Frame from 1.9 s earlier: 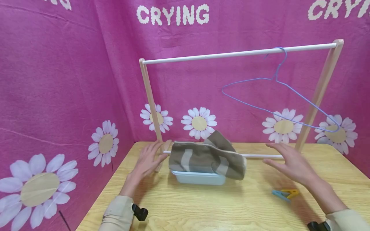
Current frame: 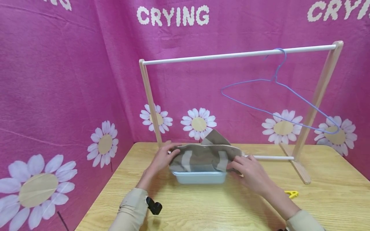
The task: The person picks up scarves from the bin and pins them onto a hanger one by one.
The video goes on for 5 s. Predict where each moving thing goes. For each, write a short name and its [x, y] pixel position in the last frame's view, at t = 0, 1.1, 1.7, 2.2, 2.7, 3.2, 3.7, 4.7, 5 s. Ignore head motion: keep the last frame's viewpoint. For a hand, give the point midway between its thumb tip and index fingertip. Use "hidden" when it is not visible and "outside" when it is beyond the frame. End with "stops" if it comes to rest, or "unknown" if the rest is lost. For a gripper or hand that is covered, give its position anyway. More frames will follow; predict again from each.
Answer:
olive plaid scarf: [206, 157] [205, 157] [205, 153] [201, 147] [202, 153] [203, 156] [202, 154] [192, 135] [188, 134]
left hand: [184, 146] [181, 144] [179, 133] [177, 117] [179, 128] [180, 139] [179, 136] [177, 97] [173, 92]
right hand: [229, 169] [224, 171] [223, 171] [223, 171] [224, 171] [224, 171] [224, 171] [223, 164] [243, 135]

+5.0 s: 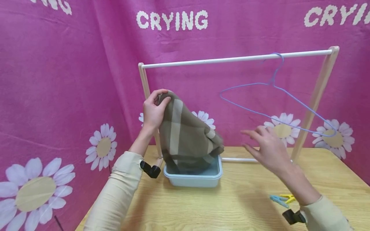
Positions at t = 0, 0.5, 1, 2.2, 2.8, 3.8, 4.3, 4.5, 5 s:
olive plaid scarf: [187, 137] [186, 134] [185, 125] [182, 115] [190, 120] [196, 146] [194, 161] [194, 164] [192, 169]
blue wire hanger: [274, 101] [274, 101] [274, 101] [252, 89] [215, 111] [214, 109] [206, 118] [204, 120] [201, 124]
left hand: [172, 95] [172, 88] [171, 75] [156, 36] [165, 29] [183, 76] [184, 108] [183, 115] [181, 123]
right hand: [241, 138] [283, 109] [296, 111] [276, 112] [244, 128] [242, 132] [241, 137] [241, 138] [239, 140]

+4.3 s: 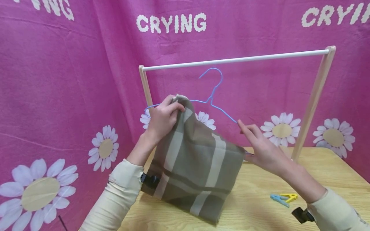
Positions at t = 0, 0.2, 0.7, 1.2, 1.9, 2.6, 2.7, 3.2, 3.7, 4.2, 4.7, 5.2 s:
olive plaid scarf: [194, 160] [194, 164] [192, 169] [191, 177] [193, 176] [196, 179] [198, 177] [197, 163] [208, 174] [211, 169] [204, 170] [207, 174]
blue wire hanger: [206, 119] [203, 121] [200, 124] [199, 129] [204, 126] [199, 128] [202, 125] [195, 127] [203, 124] [206, 122] [206, 122] [206, 126]
left hand: [183, 109] [183, 115] [181, 124] [179, 133] [195, 140] [198, 140] [199, 145] [197, 126] [198, 138] [178, 135] [182, 120] [186, 147]
right hand: [240, 137] [240, 138] [238, 140] [238, 141] [243, 143] [239, 142] [241, 141] [238, 141] [246, 140] stops

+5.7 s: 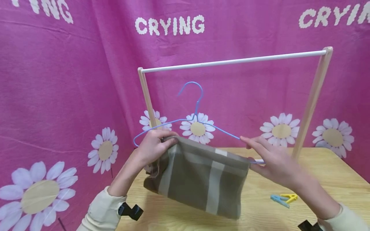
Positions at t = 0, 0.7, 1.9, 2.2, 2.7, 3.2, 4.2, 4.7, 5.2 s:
olive plaid scarf: [198, 176] [202, 180] [202, 181] [208, 174] [201, 178] [194, 179] [199, 180] [206, 178] [212, 175]
blue wire hanger: [196, 133] [200, 131] [196, 133] [199, 129] [193, 131] [186, 132] [196, 132] [201, 131] [206, 127]
left hand: [181, 141] [194, 158] [208, 157] [208, 147] [216, 154] [209, 157] [203, 153] [193, 155] [169, 136]
right hand: [244, 148] [246, 143] [247, 143] [251, 142] [245, 140] [242, 139] [251, 141] [257, 141] [263, 137]

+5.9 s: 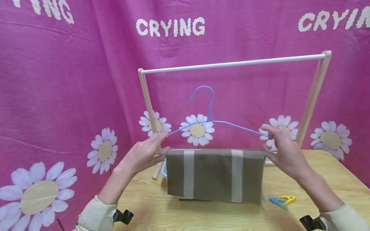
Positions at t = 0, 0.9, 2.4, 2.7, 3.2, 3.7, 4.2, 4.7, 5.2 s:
olive plaid scarf: [215, 175] [217, 175] [211, 175] [211, 174] [215, 173] [216, 172] [223, 174] [224, 174] [231, 173]
blue wire hanger: [211, 130] [212, 130] [212, 131] [211, 130] [212, 127] [214, 126] [218, 124] [224, 126] [230, 125]
yellow clothespin: [287, 200] [287, 200] [287, 200] [289, 203] [286, 181] [273, 160] [244, 154] [220, 148] [203, 143]
left hand: [170, 144] [168, 151] [166, 151] [166, 152] [165, 150] [166, 150] [170, 153] [174, 151] [178, 152]
right hand: [263, 137] [271, 133] [281, 194] [285, 199] [281, 177] [271, 159] [244, 152] [221, 143] [205, 139]

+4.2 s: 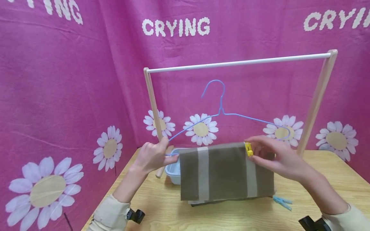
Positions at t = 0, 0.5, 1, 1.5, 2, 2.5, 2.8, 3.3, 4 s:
olive plaid scarf: [227, 173] [228, 172] [235, 172] [235, 172] [238, 173] [225, 170] [220, 169] [216, 170] [212, 171]
blue wire hanger: [223, 123] [228, 125] [234, 124] [236, 124] [240, 124] [224, 123] [219, 123] [214, 124] [210, 126]
yellow clothespin: [249, 150] [225, 144] [208, 139] [199, 144] [199, 146] [188, 146] [183, 145] [179, 147] [175, 148]
left hand: [174, 151] [178, 149] [182, 150] [182, 150] [184, 148] [175, 148] [171, 149] [167, 148] [162, 151]
right hand: [248, 151] [225, 142] [209, 137] [201, 142] [198, 142] [214, 144] [232, 147] [252, 160] [270, 180]

